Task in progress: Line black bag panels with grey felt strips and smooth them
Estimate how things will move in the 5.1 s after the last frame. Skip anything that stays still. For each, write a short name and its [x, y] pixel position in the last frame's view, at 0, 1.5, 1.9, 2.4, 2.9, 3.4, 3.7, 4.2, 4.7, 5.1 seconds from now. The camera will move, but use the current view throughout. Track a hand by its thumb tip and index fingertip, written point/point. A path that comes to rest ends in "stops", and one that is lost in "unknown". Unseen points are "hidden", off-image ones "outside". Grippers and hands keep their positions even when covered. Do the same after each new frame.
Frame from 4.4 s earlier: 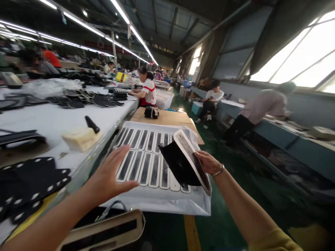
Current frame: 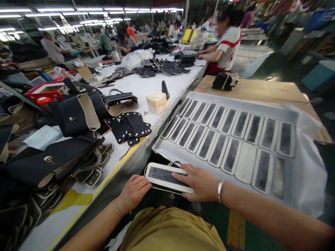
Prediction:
cream panel with grey felt strip and black divider: [173, 178] [171, 177] [171, 178] [179, 180] [179, 179] stops
left hand: [147, 188]/[153, 186] [154, 188]/[157, 177] [161, 198]/[167, 181] [160, 200]/[167, 182] [147, 165]/[146, 164] [149, 169]/[150, 175] [151, 174]/[153, 171] [148, 169]/[146, 177] [148, 165]/[151, 173] [149, 167]/[149, 173]
right hand: [186, 195]/[173, 175] [181, 190]/[172, 175] [180, 195]/[171, 175] [200, 174]/[200, 177] [194, 178]/[189, 175] stops

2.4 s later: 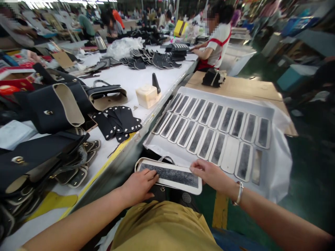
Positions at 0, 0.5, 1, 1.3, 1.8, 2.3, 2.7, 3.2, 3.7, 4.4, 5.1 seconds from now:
left hand: [152, 195]/[159, 177] [138, 162]/[137, 161] [140, 166]/[141, 172] [142, 171]/[144, 168] [139, 165]/[137, 174] [138, 161]/[142, 169] [140, 163]/[140, 170] [139, 163]/[141, 170] [143, 166]/[143, 168] [145, 167]/[141, 172] [177, 200]/[181, 179]
right hand: [191, 168]/[191, 171] [184, 172]/[180, 169] [184, 172]/[181, 172] [185, 172]/[181, 172] [186, 173]/[180, 171] [187, 174]/[181, 173] [187, 173]/[181, 172] [187, 173]/[182, 171] [186, 173]/[181, 171] [187, 176]/[182, 173] [204, 179]/[204, 172]

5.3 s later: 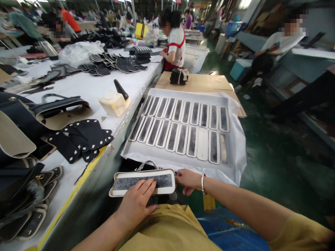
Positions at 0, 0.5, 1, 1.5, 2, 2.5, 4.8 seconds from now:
left hand: [157, 206]/[156, 182] [159, 206]/[167, 179] [156, 203]/[170, 177] [162, 200]/[169, 181] [152, 200]/[152, 200] [159, 194]/[165, 182] [161, 195]/[169, 186]
right hand: [171, 180]/[174, 179] [173, 176]/[180, 184] [176, 176]/[184, 185] [171, 176]/[179, 187] stops

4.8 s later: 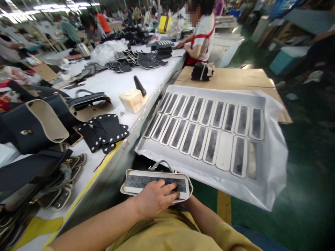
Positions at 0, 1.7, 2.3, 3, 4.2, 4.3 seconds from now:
cream panel with grey felt strip and black divider: [156, 184] [149, 183] stops

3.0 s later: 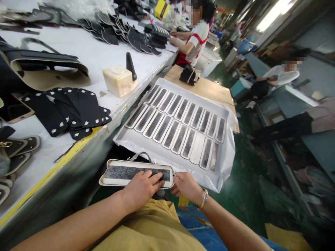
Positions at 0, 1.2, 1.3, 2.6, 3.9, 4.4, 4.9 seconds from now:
cream panel with grey felt strip and black divider: [137, 174] [138, 174] [137, 174] [141, 176] [146, 177] [145, 178] [143, 176]
black handbag body with cream lining: [139, 187] [140, 188] [139, 188] [138, 192] [144, 191] [143, 193] [141, 191]
left hand: [156, 189]/[164, 184] [156, 198]/[164, 184] [156, 198]/[164, 185] [109, 159]/[110, 158] [156, 169]/[164, 172] [156, 172]/[161, 173] [145, 170]/[159, 157]
right hand: [173, 178]/[172, 185] [170, 177]/[174, 184] [171, 178]/[174, 184] [167, 177]/[174, 182] [170, 169]/[169, 172] [170, 176]/[167, 174] [161, 161]/[159, 167]

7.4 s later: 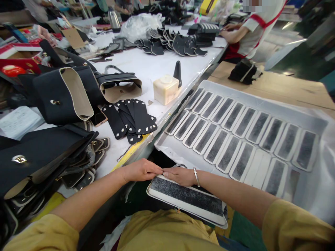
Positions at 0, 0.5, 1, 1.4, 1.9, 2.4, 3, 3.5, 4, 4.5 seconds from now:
cream panel with grey felt strip and black divider: [186, 198] [189, 197] [190, 200] [193, 202] [193, 202] [192, 202] [191, 198] [191, 205] [189, 200] [187, 196]
black handbag body with cream lining: [181, 210] [186, 215] [191, 220] [193, 222] [194, 223] [193, 223] [191, 219] [191, 225] [189, 219] [187, 213]
left hand: [156, 175]/[164, 175] [162, 182]/[169, 175] [213, 229]/[213, 228] [215, 230]/[216, 225] [216, 236]/[214, 232] [213, 227]/[213, 226] [211, 218]/[209, 221] [190, 218]/[190, 215] [187, 212]/[184, 215] [183, 207]/[182, 209]
right hand: [162, 175]/[157, 177] [201, 189]/[191, 180] [230, 236]/[225, 234] [233, 233]/[226, 234] [229, 238]/[225, 232] [229, 232]/[224, 231] [225, 226]/[223, 220] [224, 250]/[215, 226] [211, 243]/[207, 220] [191, 226]/[191, 209]

